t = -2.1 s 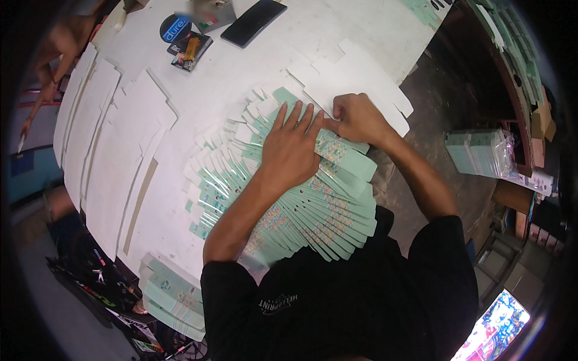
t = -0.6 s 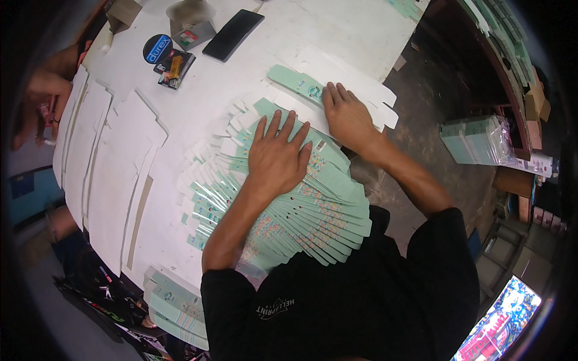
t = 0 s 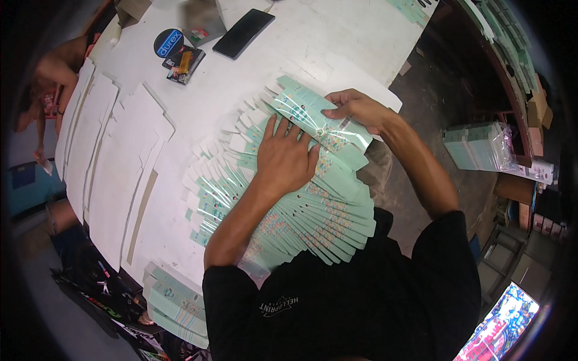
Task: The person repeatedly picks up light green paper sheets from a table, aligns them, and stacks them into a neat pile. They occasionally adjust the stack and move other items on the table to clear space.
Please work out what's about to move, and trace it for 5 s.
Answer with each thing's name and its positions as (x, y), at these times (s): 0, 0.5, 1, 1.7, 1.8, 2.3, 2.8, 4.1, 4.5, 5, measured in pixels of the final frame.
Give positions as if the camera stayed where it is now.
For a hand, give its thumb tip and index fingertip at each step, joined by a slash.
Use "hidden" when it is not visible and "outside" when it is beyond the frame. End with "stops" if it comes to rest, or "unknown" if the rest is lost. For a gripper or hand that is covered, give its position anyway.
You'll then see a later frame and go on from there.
stack of light green folded cartons: (284, 199) (282, 199) (284, 200) (283, 200) (283, 200) (283, 201) (283, 204) (271, 215) (262, 207) (266, 190)
green and white carton blank: (321, 122) (326, 108) (320, 146) hidden hidden hidden hidden hidden hidden hidden
green and white carton blank: (361, 83) (361, 83) (361, 83) (334, 95) (332, 99) (320, 115) (304, 142) hidden hidden hidden
left hand: (315, 147)/(307, 127) (314, 141)/(286, 107) (306, 153)/(314, 110) (321, 154)/(307, 122) (319, 154)/(307, 121) (315, 149)/(313, 106) (315, 162)/(303, 122) (233, 147)/(210, 133) (229, 246)/(223, 242) (268, 163)/(227, 166)
right hand: (322, 115)/(315, 110) (336, 94)/(334, 78) (320, 127)/(316, 113) (341, 97)/(338, 80) (339, 102)/(336, 82) (326, 99)/(323, 105) (324, 128)/(327, 123) (262, 193)/(253, 129) (261, 185)/(253, 126) (278, 137)/(254, 115)

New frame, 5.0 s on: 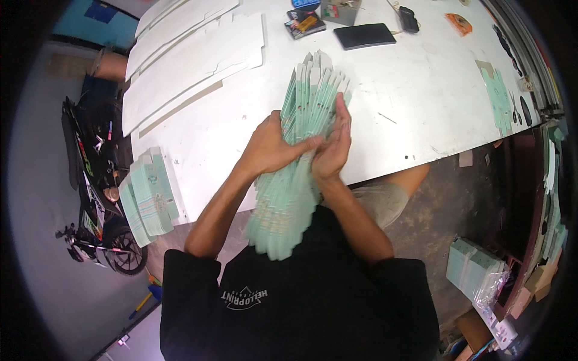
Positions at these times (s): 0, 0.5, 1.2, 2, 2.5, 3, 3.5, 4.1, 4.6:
stack of light green folded cartons: (298, 158) (278, 130) (289, 162) (293, 158) (285, 146) (301, 151) (279, 145) (284, 140) (289, 148)
left hand: (316, 139)/(282, 119) (290, 125)/(280, 97) (310, 174)/(323, 155) (306, 132)/(312, 123) (285, 88)/(311, 101) (294, 84)/(307, 102) (223, 80)/(257, 99) (195, 101)/(231, 90) (202, 158)/(232, 132)
right hand: (338, 126)/(332, 98) (334, 121)/(342, 98) (317, 133)/(338, 106) (318, 163)/(326, 117) (268, 198)/(260, 148) (384, 56)/(369, 54) (323, 86)/(316, 92) (342, 84)/(328, 85) (357, 119)/(344, 95)

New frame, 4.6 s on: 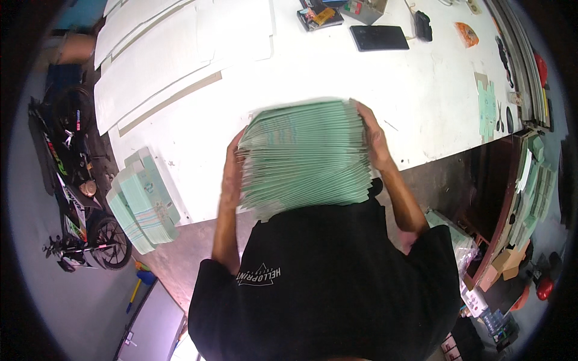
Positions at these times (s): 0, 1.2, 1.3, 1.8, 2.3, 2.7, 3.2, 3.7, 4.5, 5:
stack of light green folded cartons: (305, 155) (304, 134) (305, 144) (312, 169) (310, 167) (314, 159) (311, 150) (309, 151) (320, 169) (318, 151)
left hand: (215, 169)/(236, 130) (215, 91)/(243, 80) (218, 95)/(246, 92) (235, 194)/(255, 151) (232, 178)/(250, 139) (238, 164)/(248, 124) (298, 108)/(301, 99) (307, 106)/(311, 98) (299, 202)/(311, 142) (307, 182)/(306, 137)
right hand: (374, 134)/(356, 99) (350, 73)/(343, 59) (351, 82)/(340, 74) (380, 172)/(350, 135) (374, 158)/(352, 121) (379, 145)/(361, 111) (346, 144)/(364, 103) (304, 169)/(310, 122) (347, 191)/(332, 141) (338, 172)/(328, 134)

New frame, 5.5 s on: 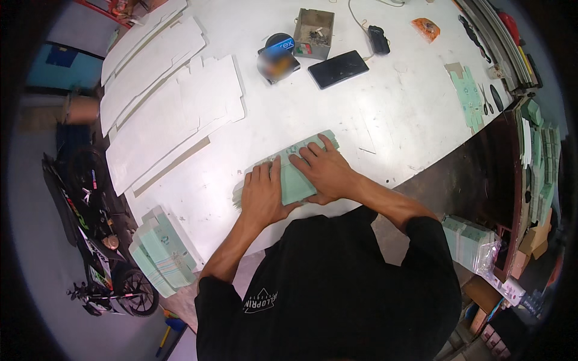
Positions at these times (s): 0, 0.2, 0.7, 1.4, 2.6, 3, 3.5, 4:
stack of light green folded cartons: (291, 173) (289, 170) (296, 165) (317, 151) (270, 150) (282, 163) (283, 161) (290, 161)
black charger: (377, 40) (377, 40) (377, 40) (377, 40) (382, 41) (338, 20) stops
small open cardboard box: (313, 33) (313, 33) (313, 33) (313, 33) (313, 33) (313, 33) (310, 33) outside
left hand: (296, 200)/(277, 159) (294, 194)/(275, 157) (290, 193)/(275, 161) (327, 183)/(298, 156) (271, 181)/(244, 157) (280, 189)/(260, 167) (281, 190)/(259, 166) (286, 192)/(262, 163)
right hand: (309, 196)/(292, 155) (310, 191)/(291, 153) (314, 175)/(327, 128) (348, 135)/(325, 126) (369, 50)/(391, 49) (371, 38)/(380, 39) (320, 33)/(329, 32) (359, 2)/(362, 0)

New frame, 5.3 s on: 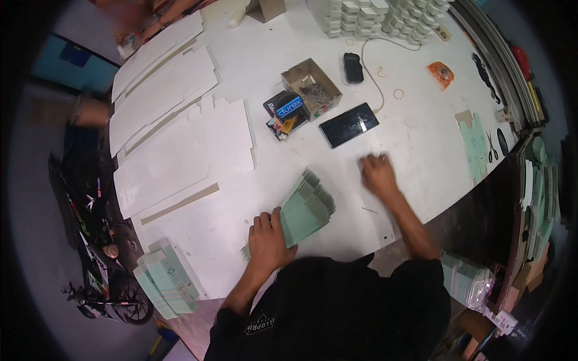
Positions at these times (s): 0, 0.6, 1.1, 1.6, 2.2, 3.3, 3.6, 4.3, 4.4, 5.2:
stack of light green folded cartons: (298, 215) (290, 233) (282, 251) (261, 220) (258, 220) (296, 236) (286, 244) (278, 250) (283, 247) (280, 252)
left hand: (290, 241)/(277, 209) (291, 259)/(275, 224) (283, 274)/(268, 239) (260, 246)/(242, 214) (254, 237)/(240, 207) (221, 261)/(223, 218) (230, 275)/(233, 223) (214, 269)/(238, 232) (211, 264)/(238, 230) (189, 267)/(195, 222)
right hand: (367, 164)/(364, 157) (334, 255)/(344, 201) (313, 268)/(298, 201) (289, 265)/(285, 209) (296, 263)/(291, 219) (337, 242)/(335, 199) (352, 245)/(336, 201) (345, 245)/(321, 199) (348, 245)/(325, 198) (377, 236)/(352, 187)

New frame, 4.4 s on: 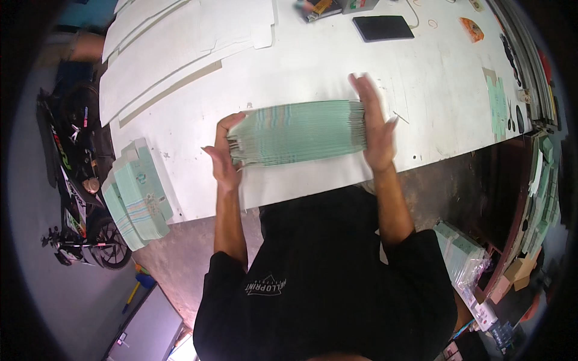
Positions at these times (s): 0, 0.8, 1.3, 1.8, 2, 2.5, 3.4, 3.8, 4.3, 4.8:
stack of light green folded cartons: (298, 133) (293, 139) (280, 130) (296, 122) (282, 121) (318, 130) (277, 138) (238, 150) (238, 158) (238, 158)
batch of white carton blanks: (182, 52) (182, 52) (182, 52) (182, 52) (182, 52) (182, 52) (182, 52) (182, 52) (182, 52) (152, 56)
left hand: (192, 149)/(236, 115) (161, 153)/(182, 103) (217, 187)/(207, 125) (204, 171)/(221, 100) (189, 160)/(207, 97) (214, 180)/(216, 99) (191, 187)/(205, 129) (178, 213)/(181, 160) (143, 153)/(158, 132) (154, 118)/(161, 113)
right hand: (397, 126)/(361, 76) (430, 123)/(393, 71) (340, 182)/(358, 107) (358, 145)/(365, 78) (349, 175)/(350, 100) (397, 139)/(375, 77) (345, 141)/(337, 75) (281, 144)/(274, 80) (230, 6)/outside (226, 34)/(226, 17)

